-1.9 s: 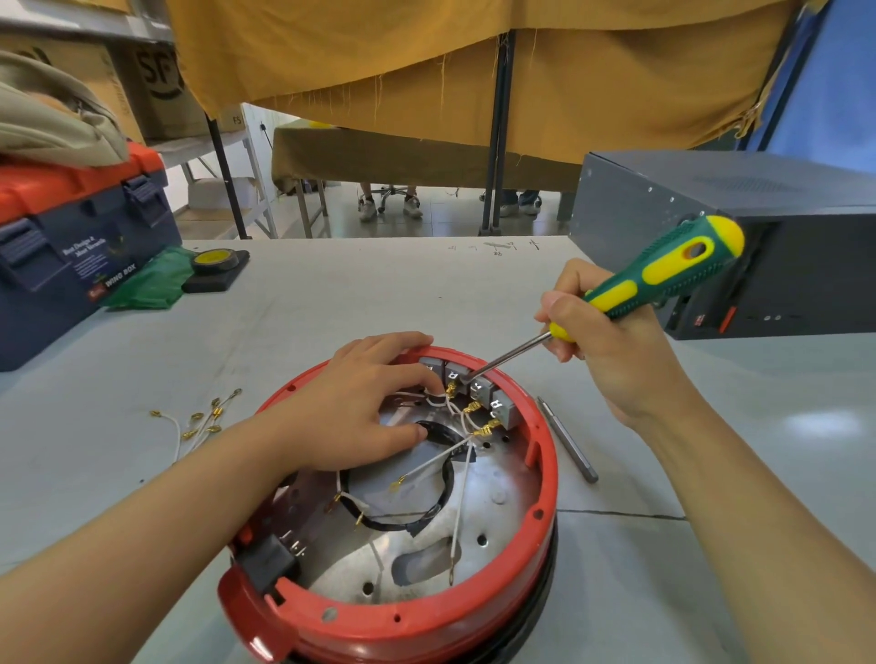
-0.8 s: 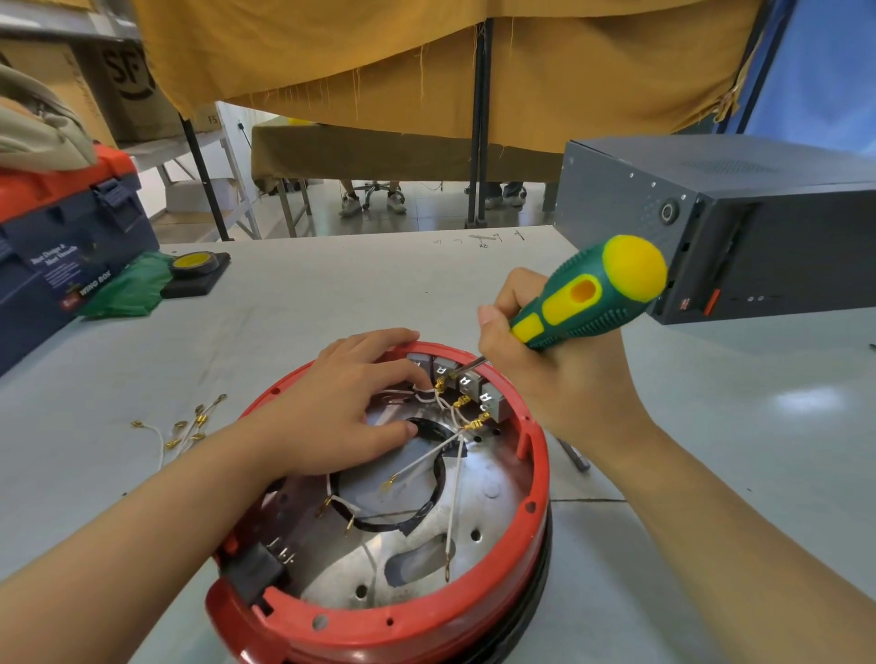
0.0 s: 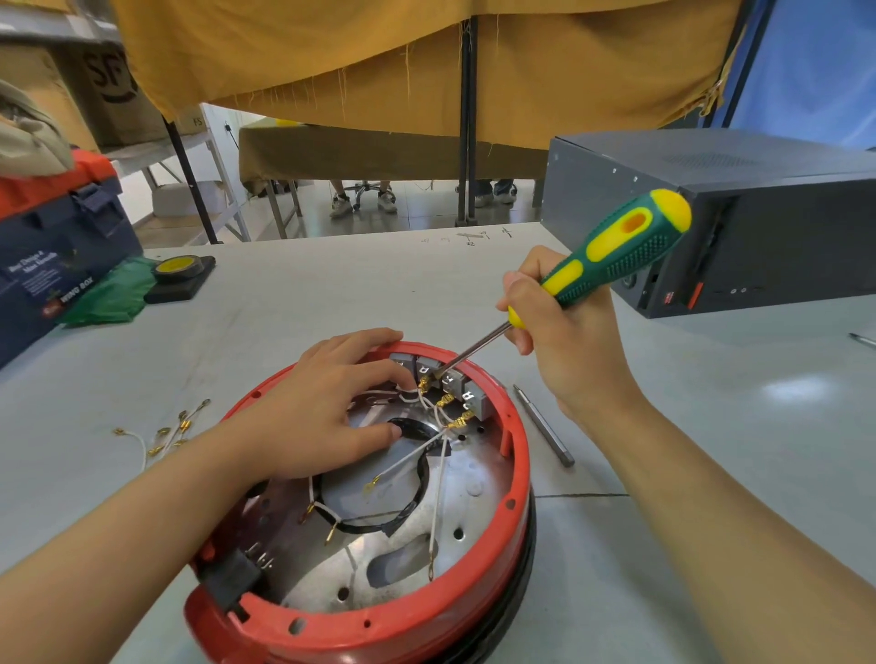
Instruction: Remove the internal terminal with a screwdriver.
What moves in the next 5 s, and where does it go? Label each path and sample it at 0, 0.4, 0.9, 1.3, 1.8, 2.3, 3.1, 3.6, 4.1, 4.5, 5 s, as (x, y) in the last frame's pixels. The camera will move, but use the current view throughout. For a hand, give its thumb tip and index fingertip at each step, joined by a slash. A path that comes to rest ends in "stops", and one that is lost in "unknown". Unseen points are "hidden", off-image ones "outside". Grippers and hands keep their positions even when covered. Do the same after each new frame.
green and yellow screwdriver: (575, 271) (541, 284) (565, 283) (576, 278) (582, 273) (571, 283) (582, 283) (575, 285) (553, 306) (559, 301) (583, 276)
left hand: (408, 424)/(425, 383) (408, 420)/(423, 386) (407, 420)/(424, 385) (404, 421)/(425, 382) (409, 422)/(425, 385) (409, 421)/(424, 390) (373, 378)/(382, 343) (409, 408)/(410, 331) (414, 410)/(427, 364) (416, 410)/(431, 385) (416, 411)/(429, 389)
right hand: (506, 272)/(523, 309) (470, 294)/(489, 330) (495, 285)/(507, 320) (503, 285)/(520, 315) (514, 280)/(530, 309) (506, 294)/(518, 319) (504, 277)/(520, 315) (503, 279)/(515, 318) (478, 303)/(503, 335) (477, 303)/(507, 335) (507, 285)/(523, 317)

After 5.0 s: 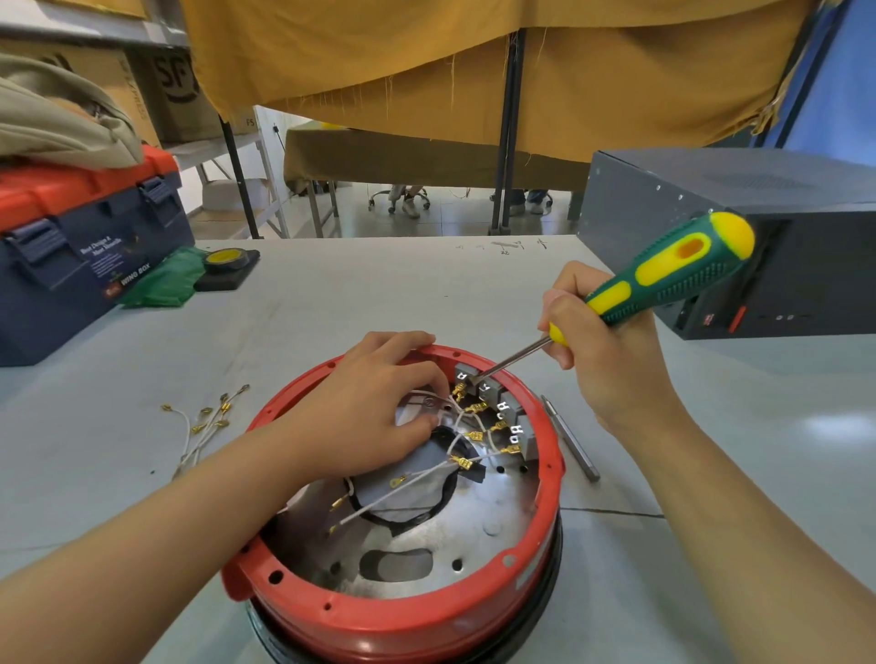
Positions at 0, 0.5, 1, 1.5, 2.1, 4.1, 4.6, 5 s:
green and yellow screwdriver: (623, 292) (621, 292) (630, 290) (629, 289) (641, 298) (505, 347) (526, 338) (590, 314)
round red cooker base: (402, 496) (402, 496) (402, 496) (402, 496) (402, 496) (371, 487) (387, 475) (388, 477)
long white wire with brass terminals: (426, 474) (426, 474) (429, 476) (407, 463) (412, 470) (197, 504) stops
left hand: (445, 412)/(459, 391) (441, 407)/(456, 388) (453, 411)/(477, 403) (451, 408)/(465, 411) (437, 392)/(442, 402) (253, 364)/(269, 342) (326, 356)/(374, 336) (293, 361)/(340, 342)
right hand: (545, 296)/(558, 328) (539, 296)/(550, 331) (549, 294)/(555, 329) (560, 300)/(573, 327) (575, 278)/(584, 315) (440, 329)/(437, 333) (462, 309)/(459, 325) (517, 299)/(523, 317)

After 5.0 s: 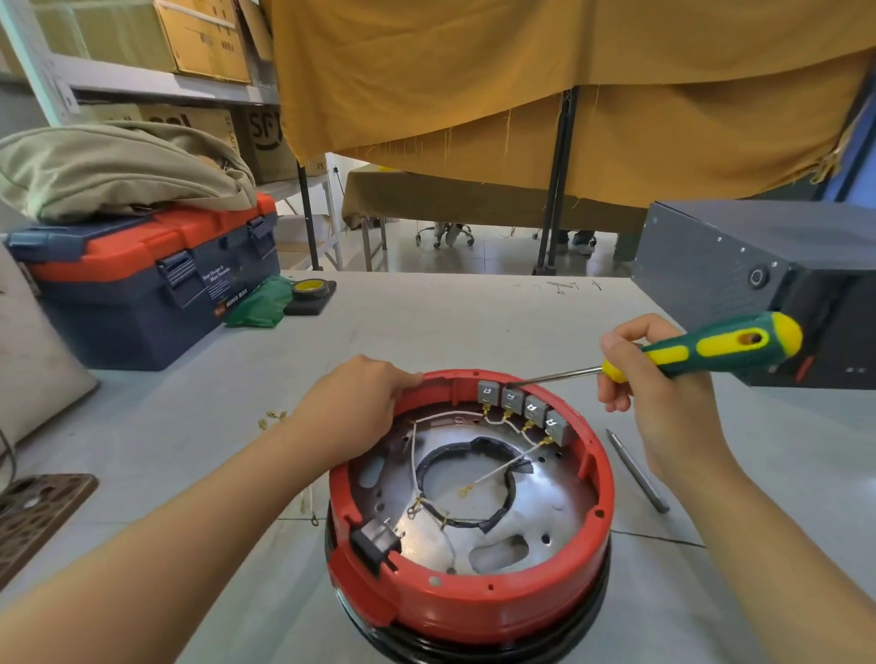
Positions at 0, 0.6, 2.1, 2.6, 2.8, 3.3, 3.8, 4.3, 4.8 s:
green and yellow screwdriver: (671, 355) (696, 357) (684, 369) (696, 364) (694, 364) (695, 363) (690, 359) (685, 365) (685, 369)
white wire with ring terminal: (506, 465) (506, 465) (512, 446) stops
left hand: (391, 380)/(428, 366) (501, 433)/(517, 366) (508, 442)/(531, 413) stops
right hand: (603, 338)/(607, 354) (614, 352)/(631, 377) (607, 362)/(628, 391) (616, 357)/(636, 384) (619, 356)/(635, 382) (620, 359)/(635, 383) (619, 363)/(642, 386) (615, 360)/(628, 384) (611, 361)/(633, 387)

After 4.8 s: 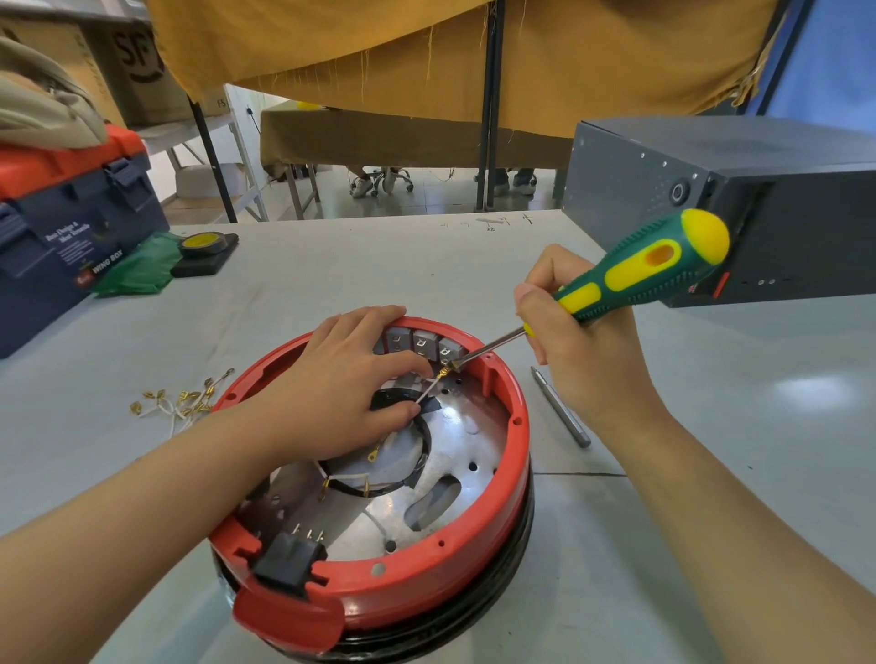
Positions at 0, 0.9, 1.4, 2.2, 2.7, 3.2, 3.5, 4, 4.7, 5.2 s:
green and yellow screwdriver: (595, 290) (597, 278) (600, 278) (604, 283) (579, 264) (594, 290) (602, 285) (604, 286) (621, 277) (591, 295)
left hand: (422, 400)/(440, 364) (423, 400)/(439, 364) (424, 398)/(440, 363) (430, 409)/(416, 409) (421, 404)/(410, 412) (419, 407)/(408, 413) (421, 408)/(407, 416) (420, 406)/(407, 414) (419, 404)/(407, 410) (423, 401)/(411, 407)
right hand: (517, 290)/(542, 318) (526, 293)/(552, 316) (530, 292)/(554, 317) (524, 292)/(541, 315) (504, 289)/(525, 312) (515, 295)/(531, 321) (522, 291)/(544, 318) (526, 295)/(561, 319) (547, 285)/(571, 312) (514, 298)/(527, 327)

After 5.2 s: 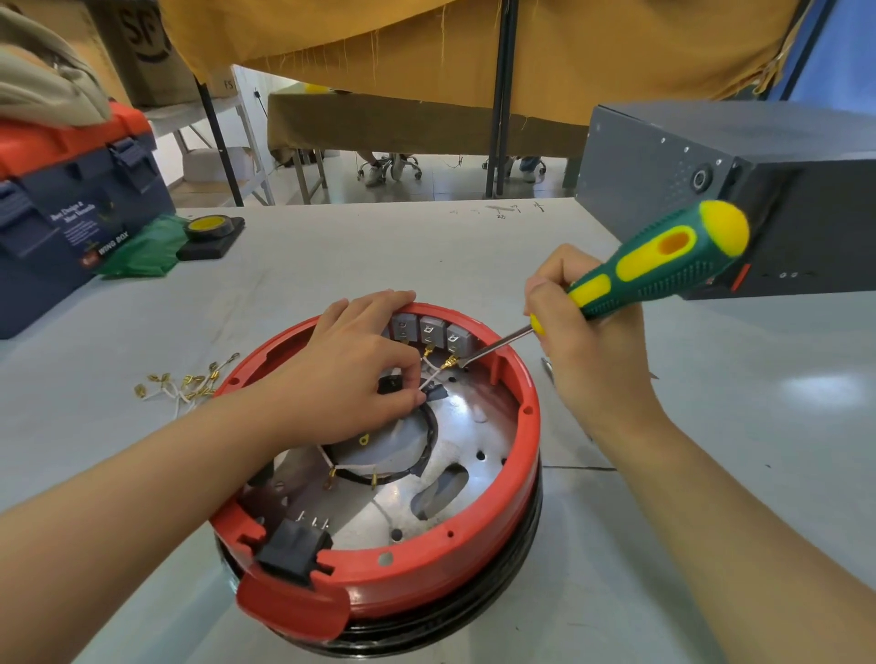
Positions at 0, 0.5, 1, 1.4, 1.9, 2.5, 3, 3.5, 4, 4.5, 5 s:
green and yellow screwdriver: (609, 283) (632, 272) (661, 257) (629, 266) (608, 286) (614, 261) (603, 292) (605, 275) (619, 256) (637, 253) (586, 272)
round red cooker base: (376, 452) (376, 452) (381, 474) (387, 464) stops
white wire with ring terminal: (426, 385) (421, 385) (435, 403) (439, 405) (434, 407) (436, 407) (436, 407) (444, 396) stops
left hand: (430, 391)/(417, 397) (424, 393)/(409, 396) (435, 413)/(415, 417) (451, 386)/(428, 390) (448, 378)/(464, 358) stops
right hand: (527, 285)/(540, 316) (545, 281)/(564, 312) (564, 249)/(579, 290) (542, 263)/(561, 301) (510, 294)/(531, 313) (526, 274)/(556, 306) (506, 295)/(534, 327) (519, 279)/(544, 313) (542, 277)/(571, 300) (552, 267)/(568, 300) (512, 275)/(533, 315)

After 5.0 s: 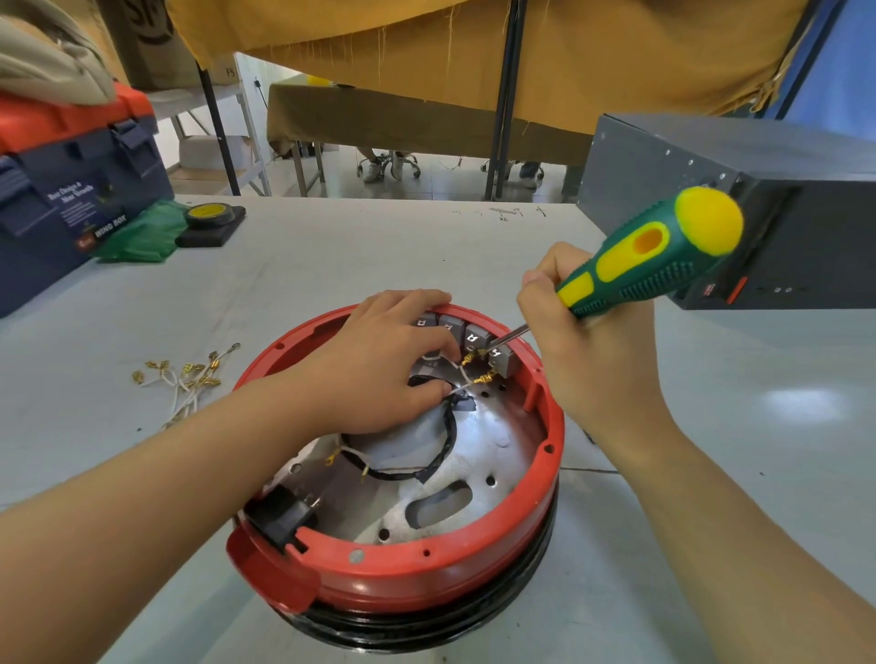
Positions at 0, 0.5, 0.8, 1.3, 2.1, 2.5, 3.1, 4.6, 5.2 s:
green and yellow screwdriver: (602, 277) (632, 267) (632, 265) (630, 264) (619, 281) (631, 271) (640, 264) (643, 269) (597, 307)
right hand: (528, 276)/(549, 316) (551, 273)/(580, 305) (554, 270)/(584, 304) (551, 272)/(572, 314) (538, 274)/(559, 312) (552, 276)/(570, 310) (559, 273)/(585, 309) (556, 277)/(567, 313) (513, 294)/(535, 328)

